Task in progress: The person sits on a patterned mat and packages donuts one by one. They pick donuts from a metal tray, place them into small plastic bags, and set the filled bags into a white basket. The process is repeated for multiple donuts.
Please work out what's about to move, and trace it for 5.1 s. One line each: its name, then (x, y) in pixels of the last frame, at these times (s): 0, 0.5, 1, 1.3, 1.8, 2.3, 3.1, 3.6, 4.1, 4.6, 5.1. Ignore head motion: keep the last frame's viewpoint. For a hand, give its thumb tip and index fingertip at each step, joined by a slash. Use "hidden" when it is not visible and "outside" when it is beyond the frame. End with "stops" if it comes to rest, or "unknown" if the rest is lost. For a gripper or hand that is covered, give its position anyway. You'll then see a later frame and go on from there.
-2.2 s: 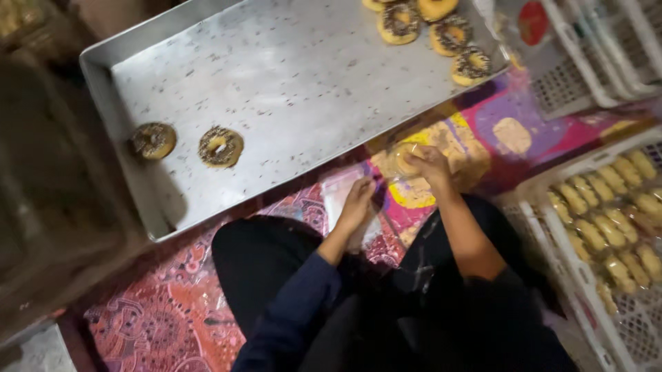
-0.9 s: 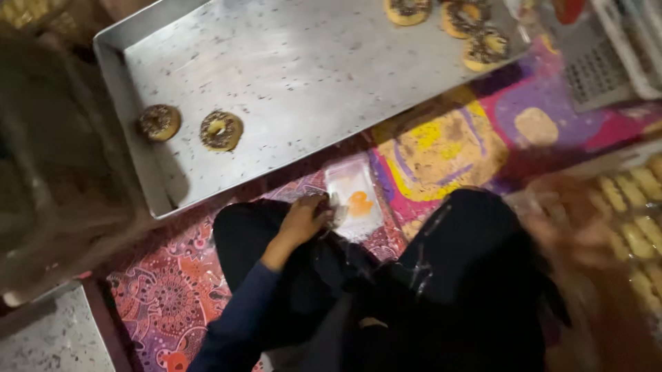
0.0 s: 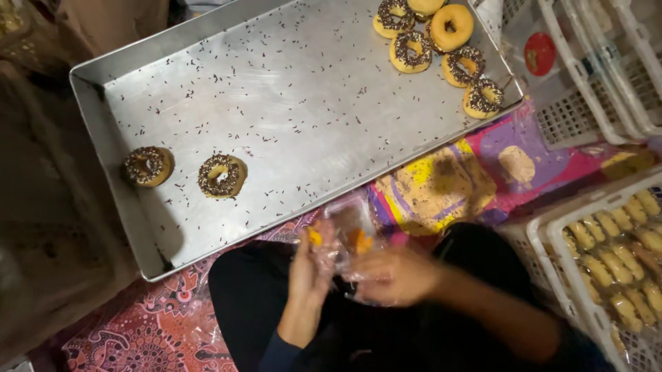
chocolate sprinkle donut: (483, 98) (410, 119) (322, 166) (322, 166) (322, 166) (322, 166) (322, 166) (322, 166) (322, 166) (322, 166) (325, 175)
chocolate sprinkle donut: (451, 27) (451, 27) (464, 51) (410, 268) (396, 255) (419, 355) (356, 371) (311, 320) (413, 203) stops
small clear plastic bag: (329, 251) (302, 259) (322, 233) (363, 213) (393, 249) (414, 330) (354, 356) (311, 320) (413, 203) stops
small clear plastic bag: hidden hidden hidden hidden hidden hidden hidden hidden (358, 248) (337, 256) (266, 241)
left hand: (304, 230)/(324, 225) (281, 244)/(303, 237) (297, 219)/(321, 208) (332, 200)/(360, 187) (407, 265)/(413, 247) (405, 321)/(416, 313) (324, 350)/(338, 346) (297, 351)/(296, 335) (354, 261)/(338, 219) (314, 270)/(307, 249) (228, 231)/(253, 208)
right hand: (363, 288)/(348, 253) (478, 64)/(494, 67) (467, 64)/(469, 46) (435, 253)/(412, 236) (427, 283)/(441, 245) (439, 331)/(428, 315) (361, 327)/(352, 325) (323, 318)/(323, 301) (358, 227)/(350, 214) (349, 299)/(330, 270) (320, 211)/(320, 142)

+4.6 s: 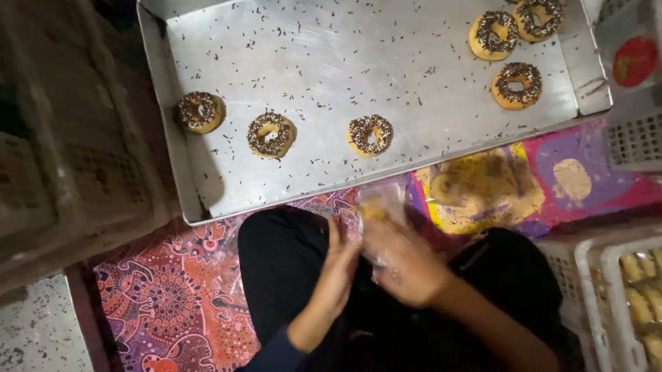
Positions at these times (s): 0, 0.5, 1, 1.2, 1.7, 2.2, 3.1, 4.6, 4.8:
chocolate sprinkle donut: (271, 134) (271, 134) (271, 134) (271, 134) (271, 134) (271, 134) (271, 134) (302, 164) (352, 219)
chocolate sprinkle donut: (369, 135) (377, 143) (402, 251) (401, 233) (444, 338) (417, 348) (400, 225) hidden (459, 189)
small clear plastic bag: (372, 227) (309, 196) (389, 243) (406, 251) (451, 349) (421, 360) (401, 226) hidden (459, 189)
small clear plastic bag: hidden hidden hidden hidden hidden hidden hidden (255, 201) (316, 210)
left hand: (348, 236)/(340, 215) (275, 179)/(301, 161) (390, 229)/(389, 209) (410, 241)/(399, 215) (446, 320)/(449, 312) (415, 360)/(433, 352) (364, 300)/(351, 264) (218, 187)/(240, 164) (279, 201)/(302, 179)
right hand: (379, 271)/(365, 240) (371, 177)/(386, 105) (414, 283)/(482, 224) (442, 286)/(505, 269) (476, 342)/(470, 323) (406, 366)/(390, 324) (415, 230)/(417, 220) (312, 195)/(312, 115) (356, 248)/(400, 183)

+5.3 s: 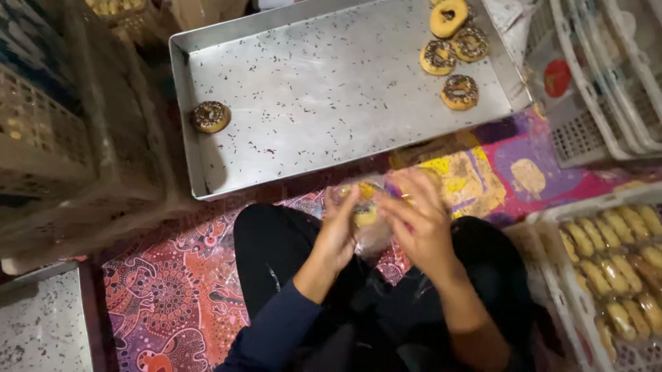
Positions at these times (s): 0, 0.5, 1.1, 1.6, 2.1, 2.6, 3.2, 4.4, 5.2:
chocolate sprinkle donut: (364, 207) (387, 305) (349, 283) (276, 253) (311, 259) (424, 180) outside hidden hidden
chocolate sprinkle donut: (424, 180) (424, 180) (424, 180) (424, 180) (424, 180) (424, 187) outside hidden hidden
chocolate sprinkle donut: hidden hidden hidden hidden hidden (423, 194) outside hidden hidden
small clear plastic bag: hidden hidden hidden hidden hidden (423, 194) outside hidden hidden
small clear plastic bag: (424, 180) (424, 180) (424, 180) (424, 180) (424, 180) (424, 187) outside hidden hidden
small clear plastic bag: (364, 212) (391, 296) (350, 279) (276, 254) (311, 261) (424, 181) outside hidden hidden
small clear plastic bag: hidden hidden hidden hidden hidden hidden hidden (369, 221) (347, 192)
left hand: (351, 197)/(336, 192) (389, 272)/(390, 269) (320, 240)/(339, 236) (259, 272)/(261, 268) (296, 271)/(293, 261) (400, 193)/(402, 190) (411, 251)/(416, 229) (361, 236)/(351, 197) (326, 173)/(345, 171)
right hand: (386, 218)/(382, 201) (404, 263)/(403, 245) (351, 254)/(345, 247) (299, 254)/(295, 253) (319, 258)/(318, 244) (425, 182)/(429, 177) outside (357, 211)/(354, 206) (456, 106)/(497, 46)

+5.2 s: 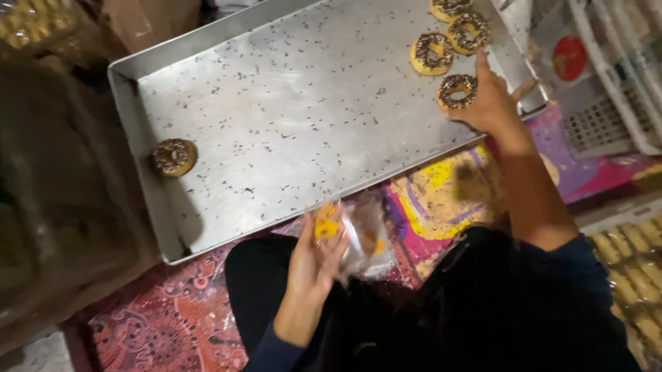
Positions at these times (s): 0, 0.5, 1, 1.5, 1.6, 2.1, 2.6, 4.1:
chocolate sprinkle donut: (457, 93) (397, 237) (379, 244) (400, 352) (386, 326) (322, 308) (327, 270) (416, 191)
small clear plastic bag: (333, 234) (372, 226) (380, 252) (411, 338) (393, 325) (321, 307) (326, 271) (416, 191)
left hand: (306, 217)/(329, 209) (355, 226)/(376, 210) (379, 259)/(348, 230) (397, 352)/(401, 340) (382, 361)/(388, 353) (285, 311)/(294, 305) (306, 317)/(299, 297) (274, 215)/(300, 210)
right hand: (445, 117)/(486, 46) (401, 273)/(467, 212) (421, 291)/(414, 277) (444, 313)/(449, 314) (490, 259)/(495, 245) (324, 290)/(314, 288) (337, 270)/(340, 246) (452, 57)/(464, 6)

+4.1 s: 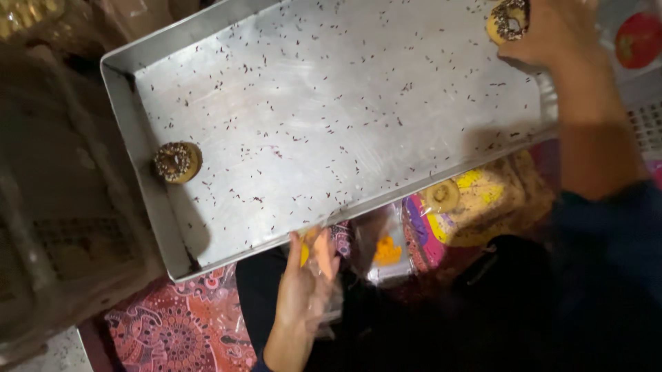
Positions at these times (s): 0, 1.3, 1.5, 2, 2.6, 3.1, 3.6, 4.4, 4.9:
chocolate sprinkle donut: (510, 22) outside outside outside (315, 321) (453, 202) stops
chocolate sprinkle donut: hidden (511, 6) (511, 6) (511, 6) (511, 6) (511, 6) (511, 6) (489, 34) (477, 49)
small clear plastic bag: (319, 274) (430, 334) outside outside (315, 319) (453, 202) stops
small clear plastic bag: hidden hidden hidden hidden hidden hidden (385, 243) (303, 288) (318, 274)
left hand: (292, 236)/(320, 227) (428, 360)/(436, 346) outside outside (310, 357)/(304, 332) (382, 258)/(367, 216) (374, 255)/(363, 215) (265, 256)/(291, 252) (281, 232)/(309, 225)
right hand: (505, 56)/outside (466, 354)/(467, 342) outside outside (333, 330)/(334, 307) (421, 207)/(418, 195) (371, 237)/(369, 228) unknown

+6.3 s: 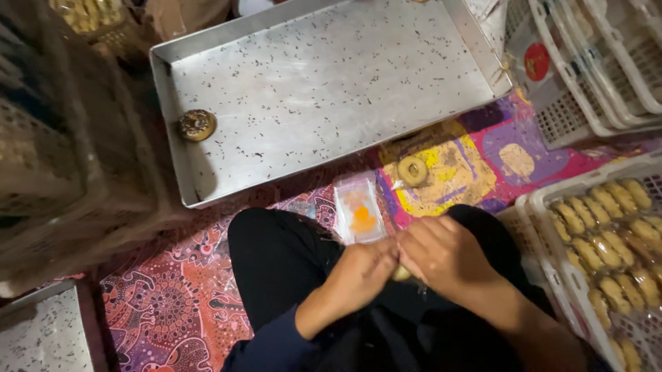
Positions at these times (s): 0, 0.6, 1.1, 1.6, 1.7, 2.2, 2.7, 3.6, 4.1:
chocolate sprinkle donut: (197, 125) (197, 125) (197, 125) (197, 125) (197, 125) (197, 125) (180, 117) (331, 200) (374, 216)
chocolate sprinkle donut: (401, 271) (355, 285) (296, 255) (415, 160) stops
small clear plastic bag: (401, 269) (354, 274) (296, 255) (415, 160) stops
small clear plastic bag: hidden hidden hidden hidden (360, 208) (315, 199) (186, 203) (294, 186) (323, 199)
left hand: (390, 251)/(396, 253) (336, 241)/(347, 234) (280, 271)/(283, 268) (354, 215)/(343, 183) (351, 218)/(343, 182) (310, 204)/(291, 184) (165, 194)/(182, 183) (275, 185)/(286, 174) (315, 198)/(324, 186)
right hand: (410, 253)/(410, 240) (354, 255)/(349, 250) (308, 256)/(313, 247) (389, 174)/(388, 162) (361, 190)/(352, 176) (330, 220)/(322, 197) (181, 127)/(158, 70) (335, 217)/(335, 176) (383, 236)/(436, 186)

